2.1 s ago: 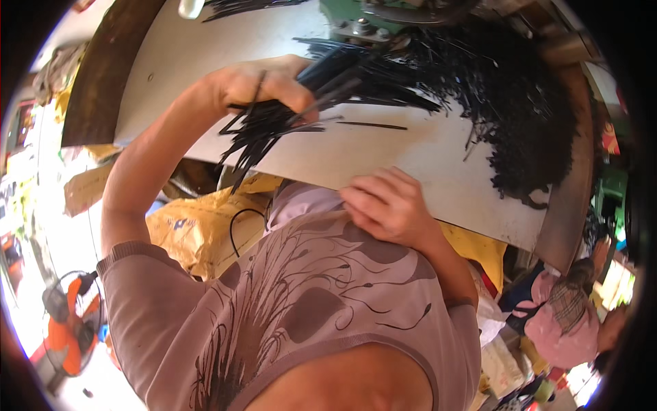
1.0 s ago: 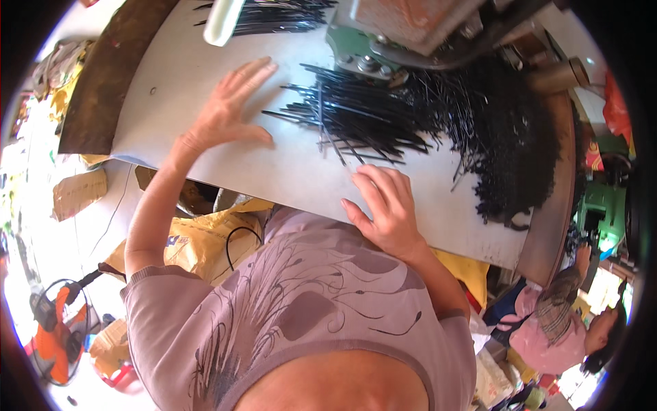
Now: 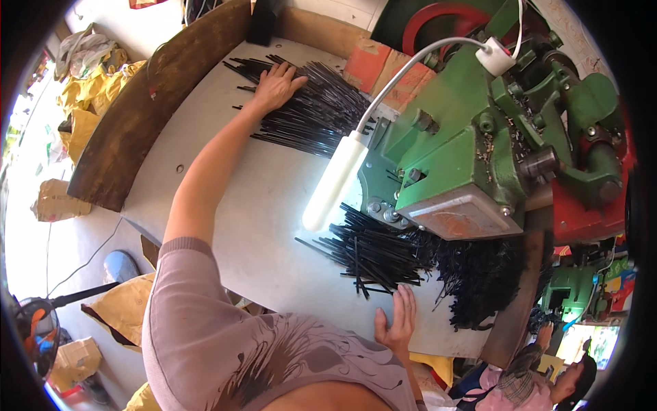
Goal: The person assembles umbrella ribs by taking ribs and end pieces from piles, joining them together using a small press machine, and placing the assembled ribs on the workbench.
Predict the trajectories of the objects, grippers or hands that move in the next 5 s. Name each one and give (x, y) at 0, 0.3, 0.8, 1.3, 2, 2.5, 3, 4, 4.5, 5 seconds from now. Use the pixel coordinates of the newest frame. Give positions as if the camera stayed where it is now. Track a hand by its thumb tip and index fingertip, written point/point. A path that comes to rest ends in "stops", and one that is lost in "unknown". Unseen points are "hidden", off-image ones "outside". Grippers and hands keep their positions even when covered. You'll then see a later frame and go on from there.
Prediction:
pile of long black ribs: (306, 106) (309, 121) (313, 123) (299, 131) (283, 171) (294, 158) (307, 174) stops
heap of thin black wire ribs: (477, 275) (477, 275) (477, 275) (477, 275) (477, 275) (477, 275) (477, 275) (477, 275) (483, 259) (486, 270)
left hand: (304, 81)/(292, 67) (329, 130)/(319, 102) (355, 103)/(355, 90) (338, 102)/(334, 99) (320, 119)/(317, 108) (233, 129)/(227, 105) (281, 214)/(275, 159) (337, 281)/(359, 272) (345, 302)/(355, 298) (339, 291)/(354, 286)
right hand: (383, 308)/(397, 292) (386, 309)/(398, 294) (382, 309)/(394, 296) (378, 312)/(393, 298) (375, 302)/(388, 287) (377, 301)/(392, 287) (376, 304)/(392, 291) (365, 292)/(370, 268) (426, 174)/(425, 171) (425, 203)/(427, 196)

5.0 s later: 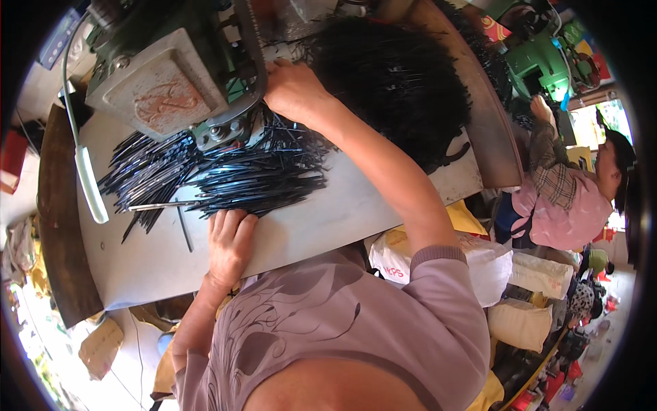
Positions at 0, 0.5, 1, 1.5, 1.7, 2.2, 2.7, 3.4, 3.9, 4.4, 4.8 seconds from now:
heap of thin black wire ribs: (388, 90) (376, 97) (368, 98) (361, 95) stops
short black rib: hidden hidden hidden hidden hidden (262, 213) (196, 145) (203, 147) (225, 145) (259, 116) (257, 113)
long black umbrella rib: (164, 206) (164, 206) (164, 206) (164, 206) (164, 206) (164, 206) (164, 206) (164, 206) (164, 206) (172, 197) (199, 154)
left hand: (250, 230)/(254, 217) (246, 226)/(249, 217) (232, 230)/(238, 212) (212, 182)/(211, 172) (234, 218)/(228, 197) (268, 216)/(261, 210) (198, 148)/(197, 138) (207, 145)/(206, 136) (224, 159)/(222, 149) (171, 210)/(165, 207) (203, 154)/(200, 137)
right hand: (264, 91)/(266, 84) (354, 59)/(349, 49) (379, 107)/(371, 87) (280, 137)/(285, 135) (294, 117)/(296, 120) (294, 102)/(290, 109) (235, 140)/(236, 145) (233, 136)/(234, 142) (229, 135)/(231, 144) (253, 108)/(249, 113) (252, 110)/(247, 110)

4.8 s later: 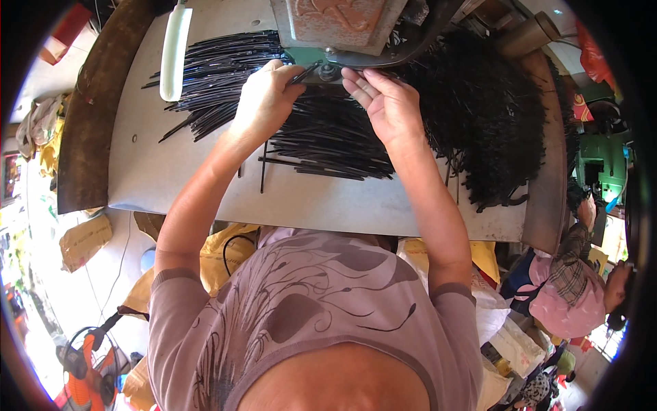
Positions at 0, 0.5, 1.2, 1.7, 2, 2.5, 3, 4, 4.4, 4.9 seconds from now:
short black rib: (372, 74) (366, 71) (367, 71) (330, 111) (326, 99) (338, 65) (340, 65) (343, 79) (276, 132) (293, 140)
long black umbrella rib: (287, 84) (289, 90) (268, 100) (302, 132) (306, 109) (312, 64) (320, 62) (339, 72) (291, 118) (286, 123)
left hand: (299, 85)/(302, 67) (307, 86)/(308, 68) (297, 85)/(312, 62) (314, 118)/(312, 131) (325, 113)/(320, 118) (313, 70)/(323, 86) (306, 55)/(311, 62) (298, 61)/(302, 72) (294, 83)/(295, 84) (315, 91)/(317, 81)
right hand: (370, 69)/(363, 66) (367, 65)/(360, 62) (365, 65)/(360, 62) (322, 96)/(325, 104) (344, 82)/(339, 85) (378, 63)/(367, 60) (372, 63)/(361, 59) (491, 125)/(491, 113) (511, 130)/(511, 121) (351, 92)/(350, 92)

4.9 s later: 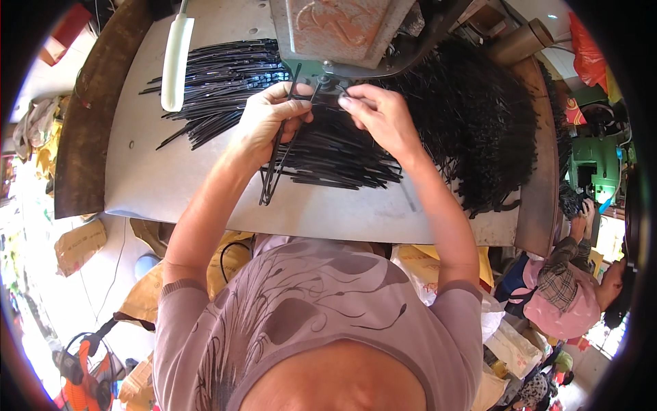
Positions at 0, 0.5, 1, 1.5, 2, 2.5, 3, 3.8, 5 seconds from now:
short black rib: (287, 149) (288, 147) (289, 149) (288, 150) (286, 149) (302, 151) (300, 155) hidden hidden
long black umbrella rib: (280, 134) (278, 135) (280, 134) (281, 135) (279, 134) (293, 131) (294, 133) (110, 173) (110, 173)
thin black rib with end tip: (382, 149) (374, 142) (374, 141) (371, 142) (356, 149) (335, 146) (319, 144) hidden hidden
short black rib: hidden hidden hidden hidden hidden (236, 146) (236, 146) (240, 151) (302, 87)
left hand: (309, 101)/(311, 91) (304, 102)/(309, 88) (304, 103)/(310, 87) (306, 104)/(310, 87) (304, 102)/(301, 113) (314, 99)/(312, 106) (316, 95)/(307, 108) (232, 159)/(225, 159) (300, 91)/(303, 78)
right hand: (344, 102)/(343, 101) (330, 85)/(328, 91) (332, 84)/(331, 91) (328, 85)/(327, 91) (331, 91)/(328, 102) (323, 85)/(320, 94) (362, 94)/(359, 99) (378, 101)/(376, 97) (334, 88)/(327, 89)

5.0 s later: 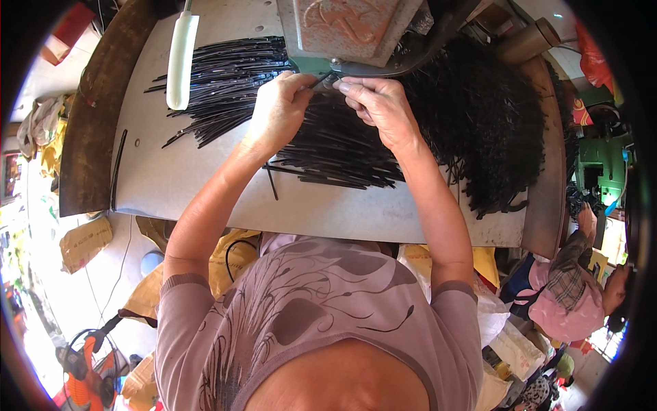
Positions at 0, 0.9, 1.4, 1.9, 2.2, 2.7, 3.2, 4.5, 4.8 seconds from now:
short black rib: (311, 85) (308, 84) (314, 79) (360, 92) (378, 85) (382, 84) (378, 83) (375, 82) (392, 86)
long black umbrella rib: hidden hidden hidden hidden hidden (245, 103) (282, 94) (271, 109) (280, 94)
left hand: (309, 89)/(312, 76) (306, 87)/(310, 75) (302, 87)/(311, 73) (263, 105)/(265, 97) (247, 103)/(247, 99) (249, 103)/(253, 97) (296, 88)/(304, 74) (305, 89)/(317, 73) (282, 97)/(284, 92)
right hand: (343, 86)/(337, 87) (338, 83)/(333, 84) (339, 85)/(333, 86) (359, 79)/(352, 86) (380, 77)/(377, 78) (373, 78)/(370, 76) (369, 75)/(368, 74) (363, 73)/(364, 75) (371, 78)/(370, 77)

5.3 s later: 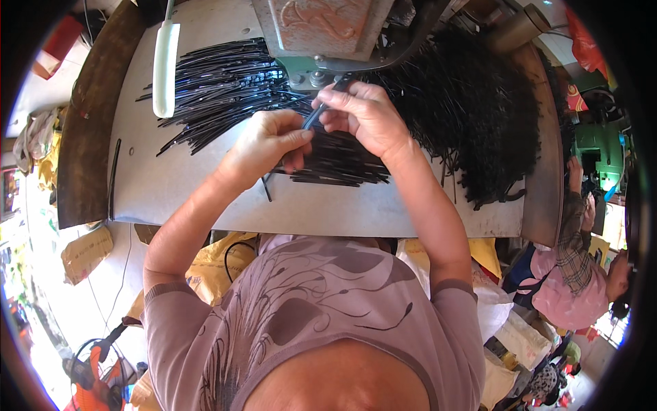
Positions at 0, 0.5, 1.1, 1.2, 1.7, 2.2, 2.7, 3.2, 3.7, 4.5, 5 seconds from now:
short black rib: (320, 108) (334, 73) (305, 104) (300, 109) (276, 139) (280, 153) (282, 149) (283, 152) (285, 150) (288, 150) (300, 149)
long black umbrella rib: (304, 128) (312, 71) (305, 75) (299, 75) (282, 122) (282, 130) (280, 132) (284, 132) (284, 132) (285, 133) (294, 128)
thin black rib with end tip: hidden hidden hidden hidden hidden hidden (369, 141) (372, 138) (375, 138) (368, 141) (340, 144)
left hand: (307, 128)/(306, 124) (297, 67)/(305, 75) (288, 72)/(296, 76) (283, 71)/(292, 74) (294, 92)/(296, 90) (301, 100)/(301, 97) (301, 107)/(303, 93) (303, 109)/(305, 93) (303, 107)/(307, 91) (303, 106)/(303, 104) (313, 97)/(310, 106)
right hand: (331, 90)/(325, 93) (367, 63)/(356, 62) (369, 81)/(358, 84) (392, 97)/(386, 99) (499, 119)/(498, 111) (474, 99)/(473, 89) (336, 82)/(329, 84) (331, 75)/(325, 85) (333, 75)/(327, 84) (332, 83)/(328, 92) (326, 79)/(320, 88)

